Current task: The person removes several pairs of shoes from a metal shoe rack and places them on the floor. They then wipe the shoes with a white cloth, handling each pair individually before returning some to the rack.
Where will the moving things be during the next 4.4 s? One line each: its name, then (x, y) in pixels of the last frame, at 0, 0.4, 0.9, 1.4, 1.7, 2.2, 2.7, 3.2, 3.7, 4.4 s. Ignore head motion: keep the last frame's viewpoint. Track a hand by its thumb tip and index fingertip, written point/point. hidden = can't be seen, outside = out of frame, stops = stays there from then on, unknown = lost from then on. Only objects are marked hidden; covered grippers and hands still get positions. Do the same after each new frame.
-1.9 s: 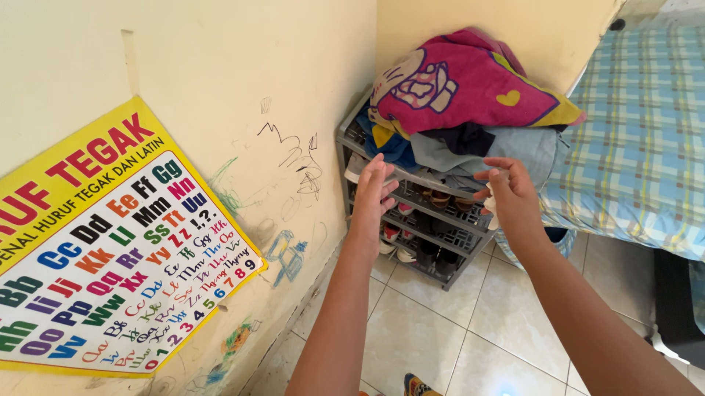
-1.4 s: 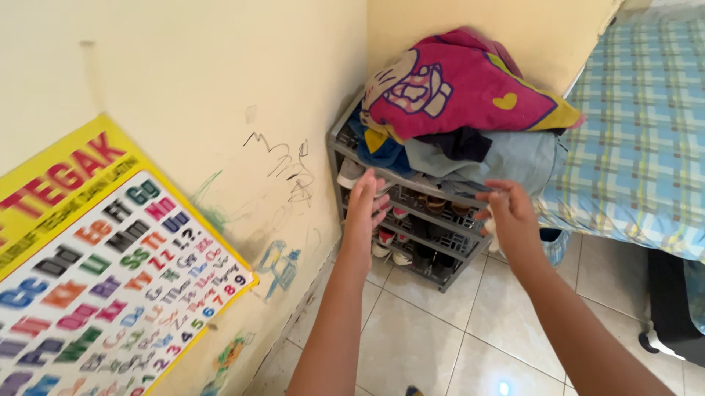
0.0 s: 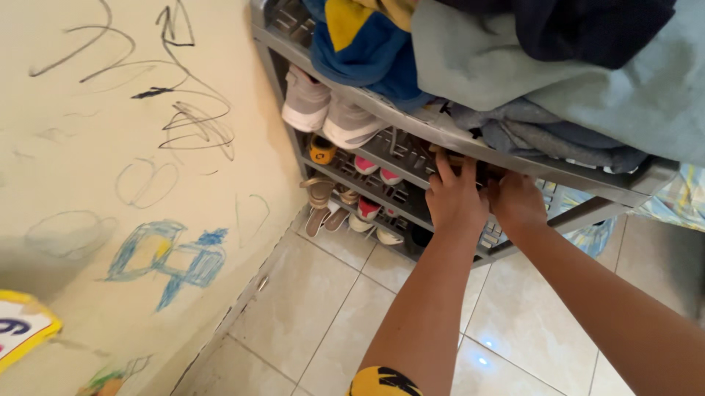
brown strap sandal: (449, 157) (449, 167) (306, 279) (277, 305) (286, 309) (289, 298) (287, 316) stops
brown strap sandal: (496, 176) (502, 190) (352, 272) (303, 289) (296, 294) (302, 291) (282, 335) stops
gray lace-up sneaker with pink lining: (305, 101) (305, 101) (305, 101) (305, 101) (305, 101) (305, 101) (305, 101) (305, 101) (302, 55) (312, 37)
gray lace-up sneaker with pink lining: (352, 123) (352, 123) (352, 123) (352, 123) (352, 123) (352, 123) (352, 123) (352, 123) (358, 80) (373, 85)
left hand: (483, 194)/(470, 152) (468, 187)/(457, 166) (356, 306)/(341, 297) (319, 286)/(308, 282) (323, 288)/(312, 287) (322, 268)/(309, 265) (336, 255)/(321, 246) (380, 188)/(376, 170) (345, 133)/(337, 96) (348, 79)/(327, 39)
right hand: (491, 183)/(500, 176) (489, 214)/(506, 192) (399, 303)/(395, 298) (342, 276)/(339, 266) (337, 274)/(330, 265) (335, 266)/(336, 253) (332, 256)/(322, 252) (401, 158)/(396, 137) (352, 117)/(366, 71) (352, 134)/(344, 71)

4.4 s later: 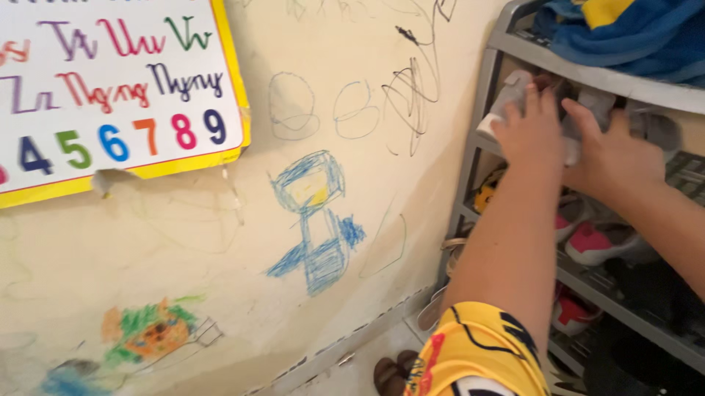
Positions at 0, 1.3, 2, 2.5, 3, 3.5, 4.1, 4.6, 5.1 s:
gray lace-up sneaker with pink lining: (507, 108) (563, 100) (541, 154) (419, 339) (340, 395) outside stops
gray lace-up sneaker with pink lining: (600, 119) (627, 146) (625, 159) (478, 305) (381, 388) outside stops
black pointed flat with bow: (639, 291) (639, 291) (639, 291) (639, 291) (639, 291) (639, 291) (677, 250) (679, 257) (688, 258)
left hand: (555, 127)/(546, 82) (533, 121)/(544, 56) (517, 147)/(528, 110) (418, 374)/(409, 353) outside outside/(377, 379) (686, 288)/(689, 247) (671, 315)/(668, 278) (638, 298)/(674, 290)
right hand: (553, 174)/(570, 98) (586, 192)/(681, 118) (596, 200)/(667, 146) (483, 386)/(495, 345) outside (511, 386)/(496, 359) (704, 259)/outside outside outside

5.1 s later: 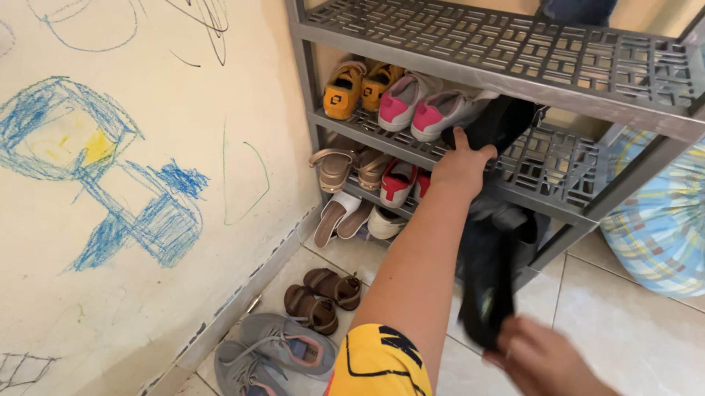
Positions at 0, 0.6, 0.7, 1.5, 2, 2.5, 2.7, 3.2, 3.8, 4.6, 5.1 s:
black pointed flat with bow: (488, 280) (417, 267) (407, 266) (384, 320) (403, 310) (404, 285) stops
black pointed flat with bow: (496, 123) (500, 155) (479, 178) (342, 341) (367, 323) (371, 299) stops
white sneaker with pink heel: (405, 101) (405, 101) (405, 101) (405, 101) (405, 101) (405, 101) (405, 101) (405, 101) (383, 118) (407, 111) (421, 116)
white sneaker with pink heel: (443, 114) (443, 114) (443, 114) (443, 114) (443, 114) (443, 114) (443, 114) (427, 140) (432, 144) (454, 135) (465, 136)
small white cloth: hidden hidden hidden hidden hidden hidden (466, 162) hidden hidden hidden (470, 186)
left hand: (470, 174)/(493, 157) (467, 166)/(478, 144) (450, 198)/(463, 171) (376, 379)/(370, 364) (396, 366)/(379, 347) (431, 305)/(404, 275) (425, 299)/(399, 271) (427, 145)/(404, 120) (431, 141)/(406, 117) (409, 148)/(406, 107) (417, 145)/(415, 132)
right hand: (493, 358)/(503, 347) (439, 349)/(423, 333) (435, 351)/(420, 332) (392, 361)/(392, 344) (418, 350)/(416, 340) (444, 205)/(452, 168) (445, 168)/(467, 123) (433, 167)/(442, 142) (441, 173)/(455, 146) (437, 151)/(462, 135) (453, 165)/(473, 146)

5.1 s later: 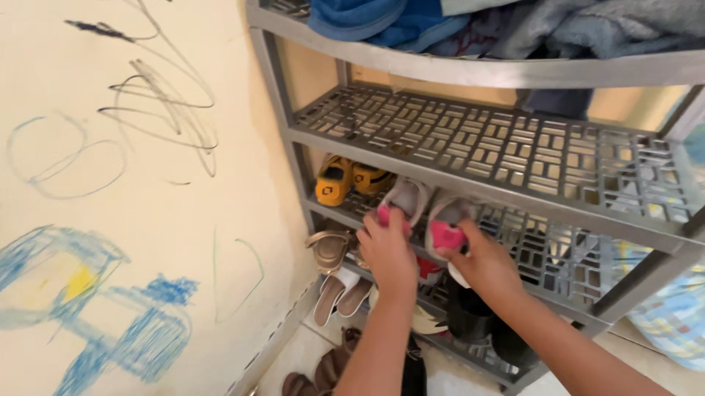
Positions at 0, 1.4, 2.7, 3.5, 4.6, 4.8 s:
white sneaker with pink heel: (403, 205) outside hidden hidden outside outside
white sneaker with pink heel: (449, 223) outside hidden hidden outside outside
yellow sneaker with black stripes: (334, 180) (334, 180) (334, 180) (340, 181) outside outside
yellow sneaker with black stripes: (372, 179) (372, 179) (372, 179) (375, 203) outside outside
small white cloth: (458, 275) hidden (405, 235) (400, 256) hidden hidden
left hand: (402, 232)/(399, 220) outside (358, 247)/(328, 225) (343, 209)/(334, 185) outside outside
right hand: (439, 254)/(459, 231) outside (403, 209)/(392, 182) (381, 233)/(396, 225) outside outside

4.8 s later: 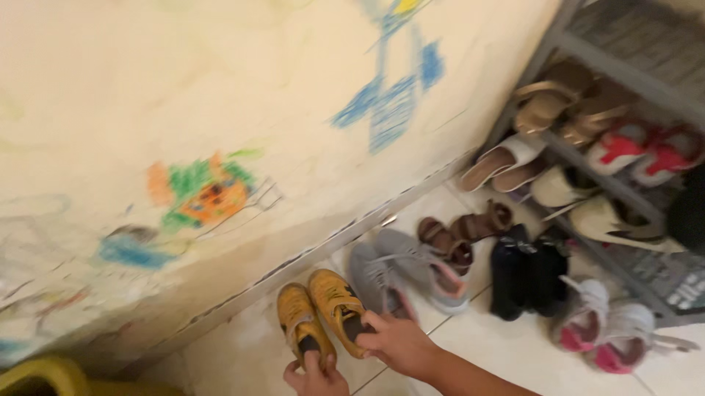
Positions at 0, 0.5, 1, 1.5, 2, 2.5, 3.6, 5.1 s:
yellow sneaker with black stripes: (304, 323) (310, 311) (319, 311) stops
yellow sneaker with black stripes: (343, 310) (337, 298) (348, 283) stops
large black leather shoe: outside outside outside outside outside outside (702, 246) (401, 291)
large black leather shoe: outside outside outside outside outside outside outside (464, 291)
small white cloth: hidden hidden hidden hidden outside hidden (677, 335) hidden
left hand: (329, 357)/(316, 349) (356, 348)/(335, 329) (575, 300)/(574, 288) (677, 279)/(669, 247) (700, 259)/(701, 227) (687, 265)/(691, 250) (647, 266)/(607, 249) (417, 351)/(386, 344)
right hand: (370, 356)/(367, 349) (380, 328)/(358, 316) (501, 300)/(486, 283) outside outside (701, 293)/outside (676, 302)/(667, 309) (463, 341)/(470, 327)

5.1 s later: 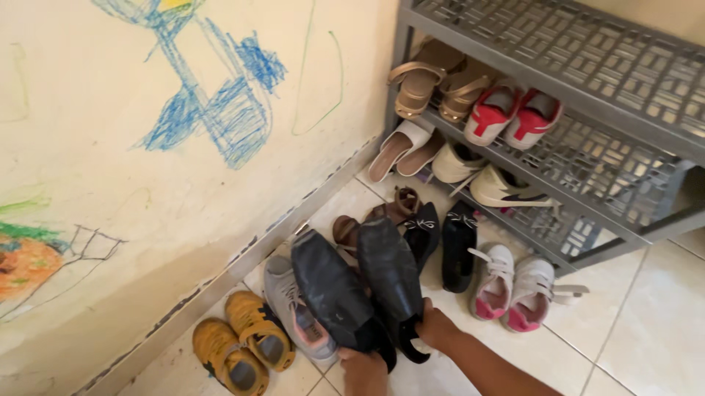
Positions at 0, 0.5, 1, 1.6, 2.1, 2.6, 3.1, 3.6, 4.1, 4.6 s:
large black leather shoe: (339, 297) (320, 280) stops
large black leather shoe: (391, 284) (400, 250) stops
white sneaker with red heel: (492, 112) (492, 112) (492, 112) (492, 112) (492, 112) (506, 151) (451, 188) (383, 199) (363, 216) (356, 210)
white sneaker with red heel: (532, 119) (532, 119) (532, 119) (509, 146) (541, 140) (562, 146) (548, 148) (465, 180) (396, 188) (417, 219)
small white cloth: hidden hidden hidden (507, 182) (529, 183) (537, 200) (549, 222) (497, 249) (417, 232) (457, 144)
left hand: (371, 350)/(341, 352) (415, 260)/(417, 265) (478, 148)/(447, 134) (461, 177)/(455, 165) (438, 178)/(428, 156) (495, 150)/(474, 163) (436, 222)/(424, 204) (376, 199)/(359, 217) (364, 223)/(348, 231) (427, 142)/(392, 110)
right hand: (419, 323)/(424, 306) (430, 280)/(422, 264) (519, 173)/(511, 155) (485, 161)/(497, 145) (513, 165)/(521, 147) (510, 202)/(515, 183) (541, 196)/(552, 185) (488, 229)/(489, 216) (405, 220)/(399, 205) (456, 121)/(465, 91)

